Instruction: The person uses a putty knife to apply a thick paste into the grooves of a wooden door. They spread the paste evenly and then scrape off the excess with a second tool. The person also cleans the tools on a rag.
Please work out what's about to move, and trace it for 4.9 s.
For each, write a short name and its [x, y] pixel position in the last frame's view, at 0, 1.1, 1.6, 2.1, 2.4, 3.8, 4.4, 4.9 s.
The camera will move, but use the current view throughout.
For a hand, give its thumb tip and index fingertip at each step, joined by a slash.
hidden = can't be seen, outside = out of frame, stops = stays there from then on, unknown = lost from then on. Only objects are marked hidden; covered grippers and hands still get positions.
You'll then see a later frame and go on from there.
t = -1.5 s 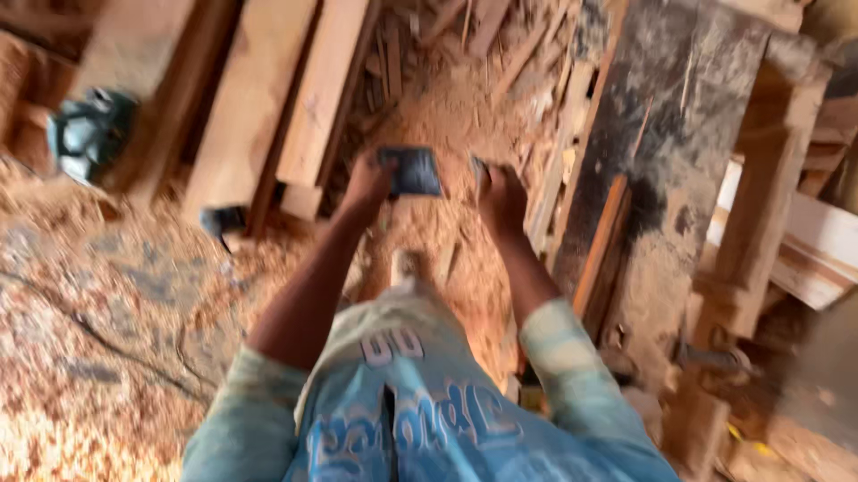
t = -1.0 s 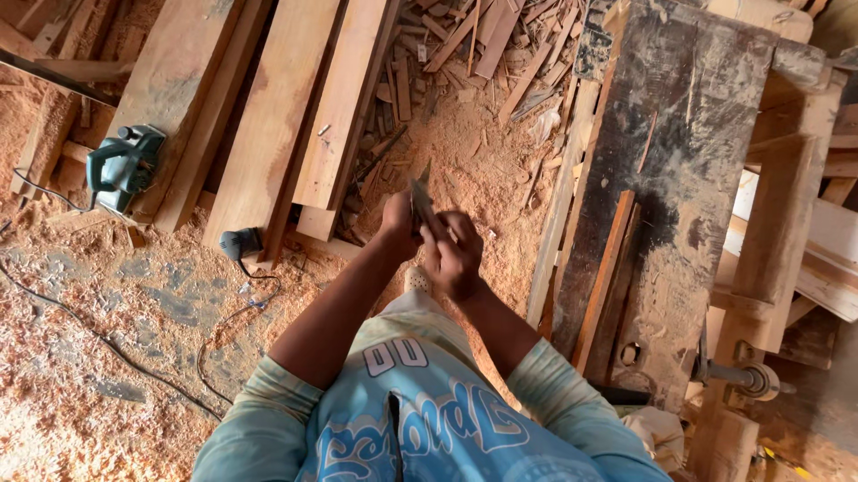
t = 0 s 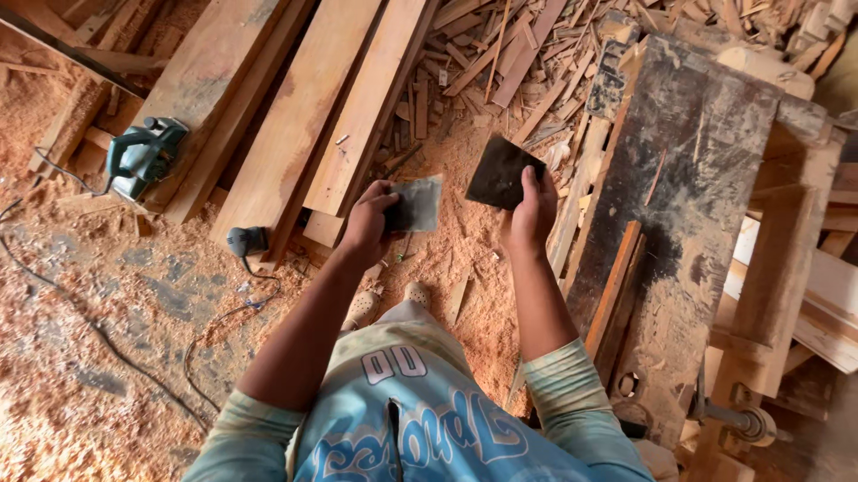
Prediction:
flat metal scraper blade: [413, 205] [423, 186] [431, 204] [406, 174] [410, 228] [407, 229] [413, 259] [409, 258]
flat metal scraper blade: [504, 173] [454, 234] [505, 195] [498, 192] [495, 197] [452, 252] [462, 232] [471, 227]
left hand: [394, 198]/[399, 193] [403, 184]/[393, 173] [428, 200]/[434, 203] [388, 173]/[391, 163] [397, 206]/[408, 199] [405, 198]/[419, 197] [412, 228]/[426, 226] [408, 224]/[422, 222]
right hand: [527, 169]/[524, 165] [461, 213]/[461, 216] [532, 187]/[520, 192] [517, 188]/[496, 183] [503, 177]/[506, 185] [471, 217]/[471, 219] [463, 219]/[476, 221] [469, 216]/[487, 216]

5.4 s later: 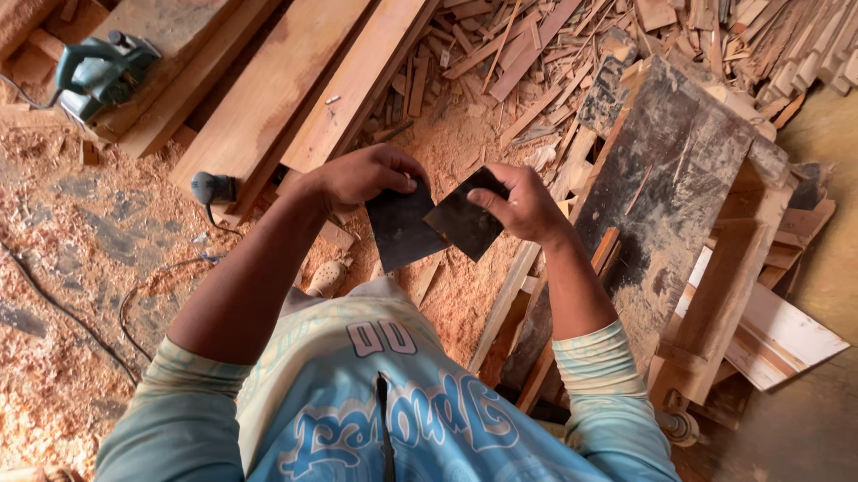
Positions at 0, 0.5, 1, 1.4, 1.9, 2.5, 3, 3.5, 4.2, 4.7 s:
flat metal scraper blade: [401, 225] [420, 195] [440, 181] [432, 160] [438, 180] [449, 180] [487, 198] [435, 193] [322, 194] [124, 241]
flat metal scraper blade: [471, 214] [465, 196] [494, 188] [513, 212] [498, 241] [512, 210] [519, 224] [515, 235] [422, 189] [131, 167]
left hand: [413, 186]/[429, 188] [415, 164]/[422, 158] [422, 174]/[415, 161] [412, 149]/[411, 138] [421, 159]/[428, 148] [436, 175]/[434, 158] [475, 181]/[478, 180] [421, 179]/[427, 172] [310, 177]/[305, 165] [101, 239]/[109, 229]
right hand: [467, 204]/[482, 208] [469, 185]/[466, 194] [502, 205]/[502, 211] [526, 213]/[522, 222] [512, 220]/[505, 218] [522, 201]/[520, 202] [522, 224]/[527, 232] [521, 225]/[523, 234] [433, 184]/[437, 196] [140, 178]/[157, 181]

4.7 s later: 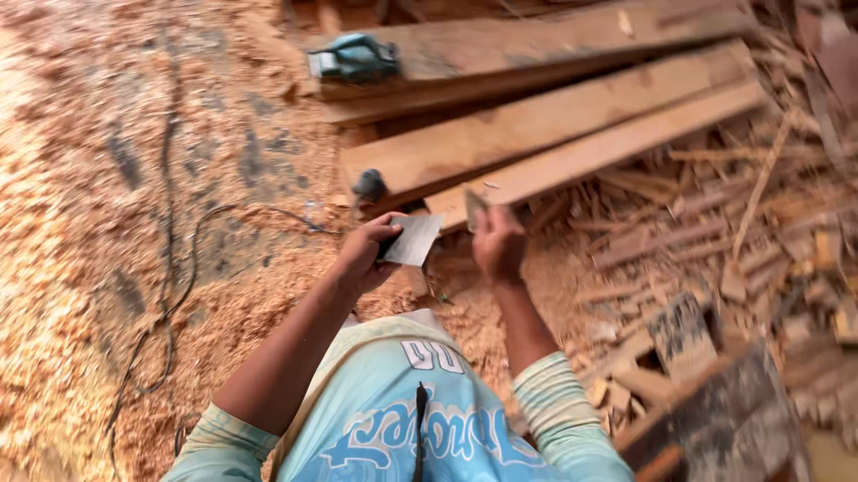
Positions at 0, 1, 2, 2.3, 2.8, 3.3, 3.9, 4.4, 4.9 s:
flat metal scraper blade: [410, 238] outside outside outside outside hidden hidden hidden outside
flat metal scraper blade: [476, 208] outside outside outside hidden hidden hidden hidden hidden
left hand: [398, 227]/[409, 224] outside outside outside unknown
right hand: [474, 216]/[484, 227] outside outside outside unknown

